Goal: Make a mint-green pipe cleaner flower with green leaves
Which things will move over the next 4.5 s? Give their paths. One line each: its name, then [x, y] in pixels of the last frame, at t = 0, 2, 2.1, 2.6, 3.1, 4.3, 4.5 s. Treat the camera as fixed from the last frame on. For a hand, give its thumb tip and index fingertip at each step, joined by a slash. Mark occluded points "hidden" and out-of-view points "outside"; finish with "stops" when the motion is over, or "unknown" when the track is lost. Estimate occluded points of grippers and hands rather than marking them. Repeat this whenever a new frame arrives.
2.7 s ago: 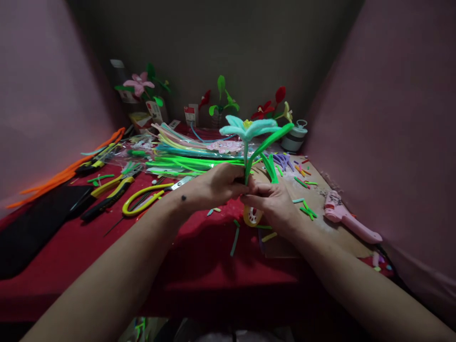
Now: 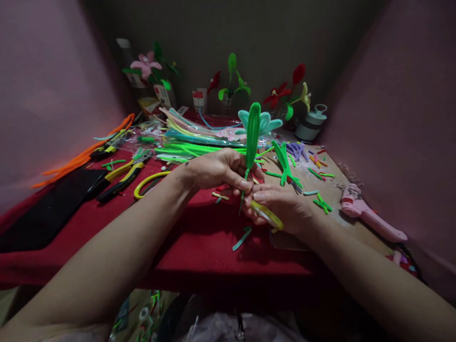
mint-green pipe cleaner flower with leaf: [255, 133] [251, 158] stops
yellow tape roll: [266, 215] [268, 202] [267, 202] [267, 202] [267, 203] [271, 201] [271, 201]
red and yellow handled scissors: [153, 183] [160, 259] [177, 258] [198, 273] [215, 250] [172, 216] [166, 211]
left hand: [253, 191]/[266, 181] [182, 274]/[185, 290] [192, 270]/[199, 284] [217, 285]/[226, 303] [235, 258]/[229, 272] unknown
right hand: [252, 202]/[250, 206] [248, 186]/[254, 193] [248, 184]/[254, 192] [248, 187]/[250, 188] [247, 189]/[250, 187] [254, 187]/[250, 185] [256, 187]/[251, 187]

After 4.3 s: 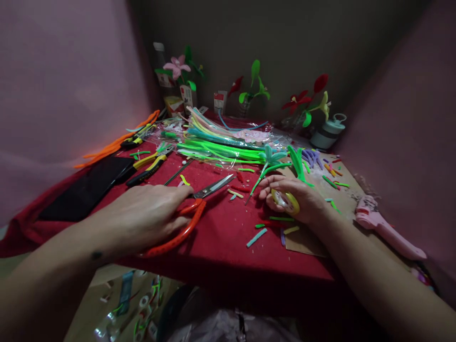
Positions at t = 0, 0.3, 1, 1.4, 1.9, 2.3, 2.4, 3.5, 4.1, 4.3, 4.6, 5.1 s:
mint-green pipe cleaner flower with leaf: [268, 161] [268, 161] [268, 161] [268, 161] [268, 161] [268, 161] [268, 161] [268, 161] [268, 161] [271, 159] [274, 147] [269, 126]
yellow tape roll: [286, 201] [287, 201] [288, 200] [290, 199] [289, 199] [290, 199] [291, 198] [305, 193] [307, 193] [304, 195] [321, 200] [321, 200]
red and yellow handled scissors: [193, 205] [187, 200] [189, 174] stops
right hand: [271, 186]/[266, 185] [273, 187]/[267, 186] [273, 187]/[266, 186] [274, 187]/[264, 185] [273, 188]/[263, 186] [274, 188]/[264, 186] [276, 187]/[264, 181] [286, 183]/[284, 159] [293, 196]/[295, 178] [290, 199]/[292, 182] [294, 187]/[292, 189] [258, 182]/[263, 188]

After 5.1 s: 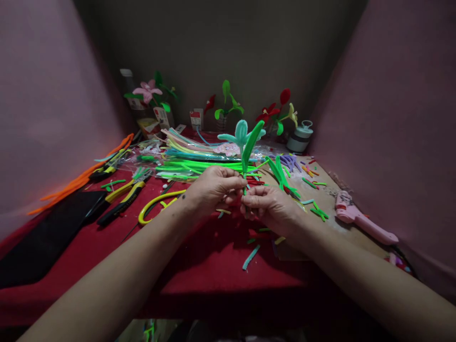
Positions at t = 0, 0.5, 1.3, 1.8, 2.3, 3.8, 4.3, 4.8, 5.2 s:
mint-green pipe cleaner flower with leaf: [244, 145] [243, 137] [248, 141] [242, 145] [236, 151] [269, 134] [237, 163] [243, 185] [278, 171]
left hand: [250, 183]/[240, 189] [256, 187]/[246, 192] [255, 193]/[251, 197] [244, 169]/[239, 159] [252, 176]/[250, 174] [212, 147]/[212, 146] [234, 174]/[230, 181] [235, 164]/[230, 169] [229, 158]/[222, 169]
right hand: [242, 200]/[248, 204] [247, 201]/[252, 202] [256, 198]/[247, 194] [250, 190]/[251, 189] [247, 189]/[245, 193] [262, 176]/[263, 178] [248, 191]/[253, 189] [247, 198]/[248, 194] [250, 192]/[250, 190]

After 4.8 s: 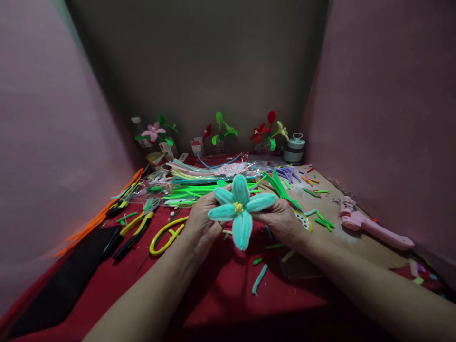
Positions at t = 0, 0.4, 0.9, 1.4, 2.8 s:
mint-green pipe cleaner flower with leaf: [239, 207] [272, 189] [266, 180] [253, 192] [254, 197]
left hand: [232, 187]/[228, 192] [226, 182]/[221, 194] [242, 198]/[241, 199] [221, 175]/[228, 192] [245, 205]/[245, 216]
right hand: [247, 218]/[247, 214] [251, 211]/[251, 209] [254, 205]/[258, 208] [255, 206]/[255, 204] [258, 206]/[254, 211]

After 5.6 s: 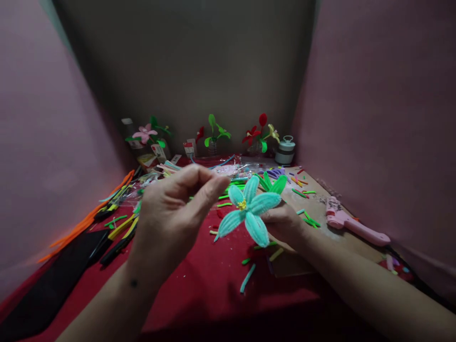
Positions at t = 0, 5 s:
mint-green pipe cleaner flower with leaf: [244, 206] [273, 202]
left hand: [236, 189]/[231, 204] [246, 192]/[240, 218]

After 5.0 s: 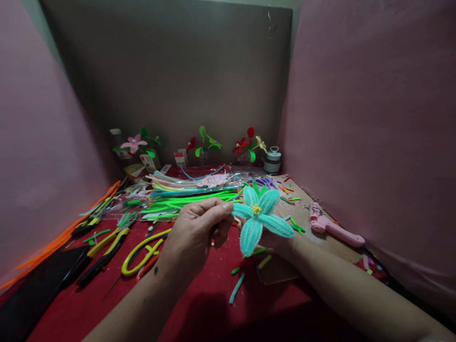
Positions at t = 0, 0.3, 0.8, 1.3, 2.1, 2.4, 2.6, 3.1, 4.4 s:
mint-green pipe cleaner flower with leaf: [256, 211] [252, 188] [233, 174] [220, 175] [221, 175] [225, 176] [226, 176] [235, 176] [230, 182]
green pipe cleaner leaf: hidden hidden [257, 189] [259, 197] [267, 200] stops
left hand: [232, 202]/[227, 227] [234, 205]/[232, 212] [245, 207]/[243, 216] [237, 208]/[230, 212] [236, 208]/[228, 214] [237, 211]/[231, 218] [240, 212]/[232, 219] [242, 213]/[236, 216] [229, 199]/[221, 217]

